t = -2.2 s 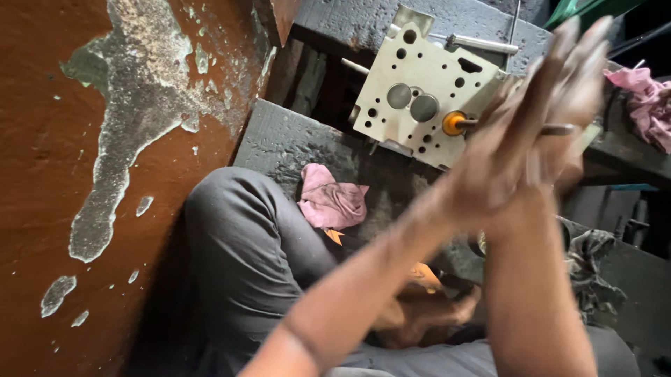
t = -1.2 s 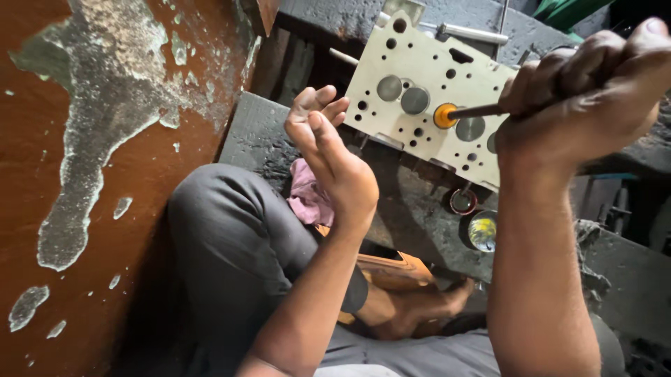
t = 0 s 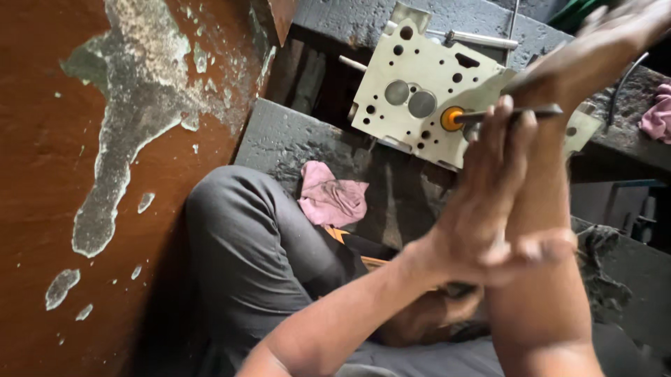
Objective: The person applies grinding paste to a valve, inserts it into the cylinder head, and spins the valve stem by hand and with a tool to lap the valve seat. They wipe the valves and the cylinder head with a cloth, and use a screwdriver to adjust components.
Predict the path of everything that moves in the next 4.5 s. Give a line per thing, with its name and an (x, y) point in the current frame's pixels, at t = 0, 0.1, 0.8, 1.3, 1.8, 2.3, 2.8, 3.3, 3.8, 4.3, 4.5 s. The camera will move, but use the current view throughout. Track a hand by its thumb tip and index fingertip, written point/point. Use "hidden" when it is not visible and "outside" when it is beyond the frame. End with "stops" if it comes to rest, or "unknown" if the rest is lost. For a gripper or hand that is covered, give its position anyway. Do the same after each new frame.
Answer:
valve lapping stick with orange suction cup: (484, 116) (480, 123) (497, 119) (450, 117) (470, 122) (471, 136) (482, 115) (447, 115) (480, 137) (441, 116) (492, 130)
left hand: (555, 243)/(506, 141) (524, 235)/(488, 160) (545, 47)/outside (550, 127)/(516, 25) (558, 223)/(502, 124) (382, 148)/(381, 121) (504, 163)/(494, 100) (504, 122)/(501, 32) (553, 68)/outside (528, 82)/(517, 11) (536, 242)/(488, 153)
right hand: (662, 21)/outside outside (539, 127)/(509, 75) (532, 118)/(511, 57) (633, 31)/outside (630, 89)/(603, 41) (505, 124)/(488, 77) (545, 94)/(538, 43) (506, 128)/(502, 78) (504, 132)/(497, 84) (626, 29)/outside

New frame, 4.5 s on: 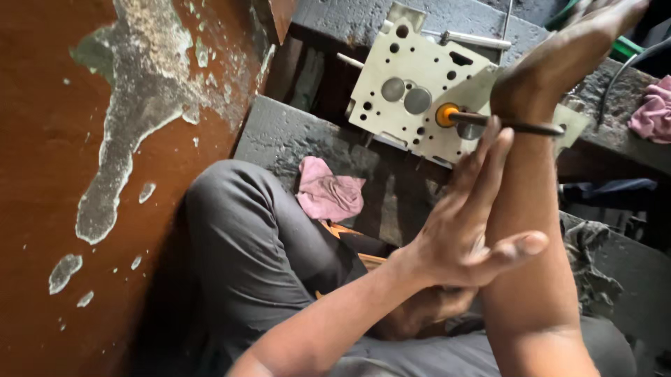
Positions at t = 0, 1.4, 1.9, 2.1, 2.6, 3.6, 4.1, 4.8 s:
valve lapping stick with orange suction cup: (491, 123) (543, 195) (407, 226) (411, 227) (437, 220) (437, 220) hidden hidden
metal engine valve: hidden (444, 146) (392, 142) (395, 144) (395, 147) (406, 122) (376, 112) (408, 129)
dirty grey rag: (589, 264) (589, 264) (589, 264) (589, 264) (590, 272) (609, 340) (405, 196) (418, 181)
left hand: (533, 233)/(487, 146) (413, 154)/(424, 131) (397, 122)/(397, 115) (402, 130)/(401, 120) (402, 130)/(402, 117) (418, 73)/(420, 74) (375, 58)/(386, 58) (412, 93)/(417, 103)
right hand: (628, 24)/outside (552, 162)/(521, 171) (407, 242)/(423, 240) (426, 236)/(440, 231) (562, 291)/(569, 296) (643, 266)/(593, 228) (443, 161)/(413, 155) (432, 175)/(411, 143)

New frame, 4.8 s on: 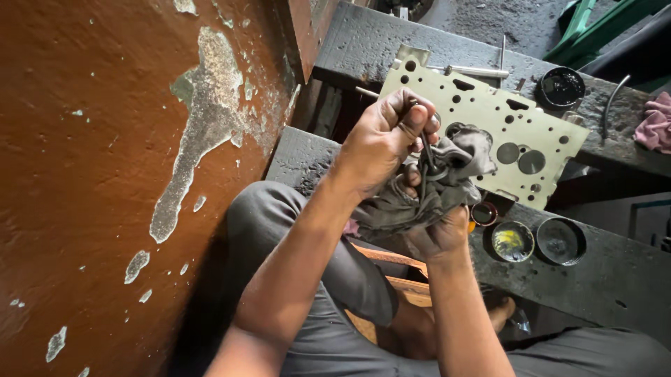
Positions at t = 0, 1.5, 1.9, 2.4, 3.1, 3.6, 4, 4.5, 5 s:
metal engine valve: (424, 139) hidden hidden (455, 140) (451, 160) (444, 153) (448, 157) (446, 157) (451, 155)
dirty grey rag: (435, 183) (413, 185) (420, 181) (446, 195) (442, 207) (445, 215) (443, 219) (450, 223) (441, 219)
left hand: (425, 110)/(429, 118) (413, 91)/(390, 128) (432, 111)/(416, 143) (443, 120)/(466, 105) (455, 137)/(456, 126) (447, 133)/(454, 127) (468, 151)/(441, 135) (447, 142)/(459, 129) (464, 158)/(444, 135)
right hand: (446, 177)/(427, 152) (427, 206)/(429, 199) (434, 195)/(435, 193) (474, 164)/(455, 149) (466, 185)/(444, 159) (470, 188)/(454, 174) (450, 183)/(425, 167) (459, 180)/(440, 161) (458, 198)/(438, 177)

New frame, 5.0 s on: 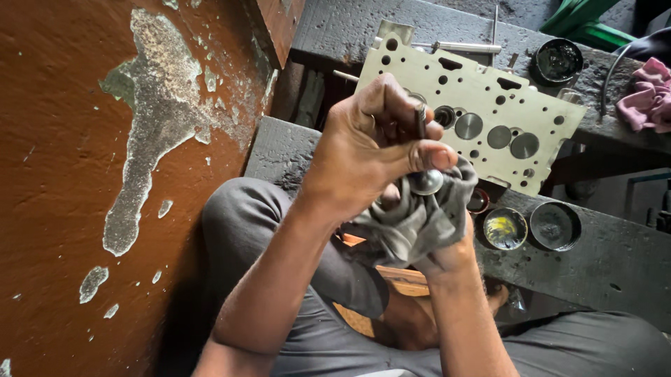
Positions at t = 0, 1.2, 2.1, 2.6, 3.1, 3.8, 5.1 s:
metal engine valve: (424, 149) (411, 153) (311, 152) (311, 155) stops
dirty grey rag: (419, 218) (413, 227) (470, 214) (431, 225) (387, 183) (440, 112) (424, 115)
pink cloth: (339, 222) (339, 222) (339, 222) (339, 222) (339, 222) (339, 222) (349, 213)
left hand: (441, 150)/(420, 126) (413, 140)/(435, 118) (314, 145)/(314, 130) (363, 160)/(355, 117) (374, 68)/(370, 80) (400, 116)/(388, 106) (371, 218)/(356, 199)
right hand: (442, 192)/(421, 169) (423, 182)/(405, 176) (481, 178)/(456, 168) (430, 183)/(437, 188) (399, 211)/(390, 204) (434, 143)/(442, 146) (447, 134)/(456, 138)

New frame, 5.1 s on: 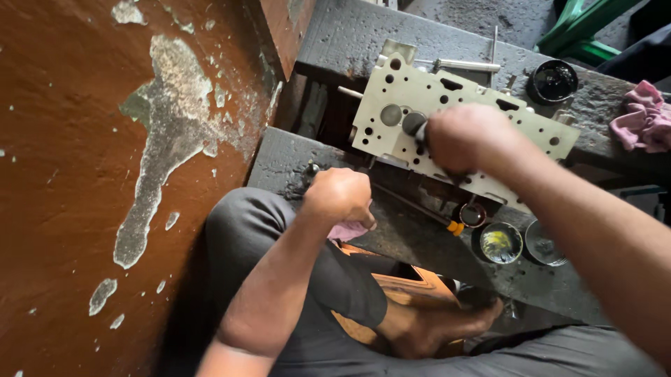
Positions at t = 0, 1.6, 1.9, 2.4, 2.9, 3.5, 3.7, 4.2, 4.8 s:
dirty grey rag: (425, 134) hidden (604, 303) stops
pink cloth: (348, 226) (378, 223) (399, 201) (487, 164) (449, 189) (481, 196) (437, 171) (437, 168) (464, 138)
left hand: (369, 228)/(355, 209) (423, 159)/(398, 189) (422, 146)/(406, 143) (414, 201)/(409, 173) (407, 150)/(391, 144) (413, 143)/(398, 139) (411, 136)/(396, 133) (405, 134)/(391, 130) (412, 144)/(396, 139)

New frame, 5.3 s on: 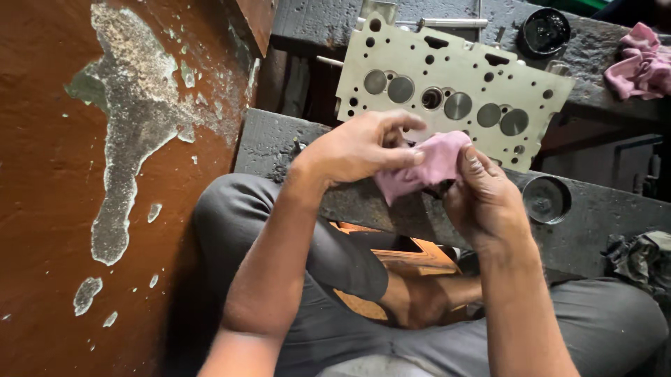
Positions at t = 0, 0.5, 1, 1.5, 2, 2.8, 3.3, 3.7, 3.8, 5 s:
pink cloth: (425, 165) (384, 152) (367, 157) (455, 115) (446, 150) (384, 151) (433, 124) (460, 147) (463, 151) (391, 145)
left hand: (421, 150)/(422, 136) (385, 72)/(385, 110) (339, 93)/(328, 62) (414, 117)/(426, 104) (353, 83)/(360, 58) (335, 52)/(333, 43) (349, 68)/(348, 46) (343, 71)/(338, 49) (344, 71)/(338, 48) (390, 113)/(396, 110)
right hand: (470, 148)/(444, 140) (417, 166)/(408, 158) (376, 190)/(368, 175) (460, 85)/(452, 77) (427, 103)/(435, 118) (414, 186)/(403, 189) (437, 103)/(429, 83) (433, 114)/(445, 114) (429, 104)/(442, 114) (461, 152)/(475, 131)

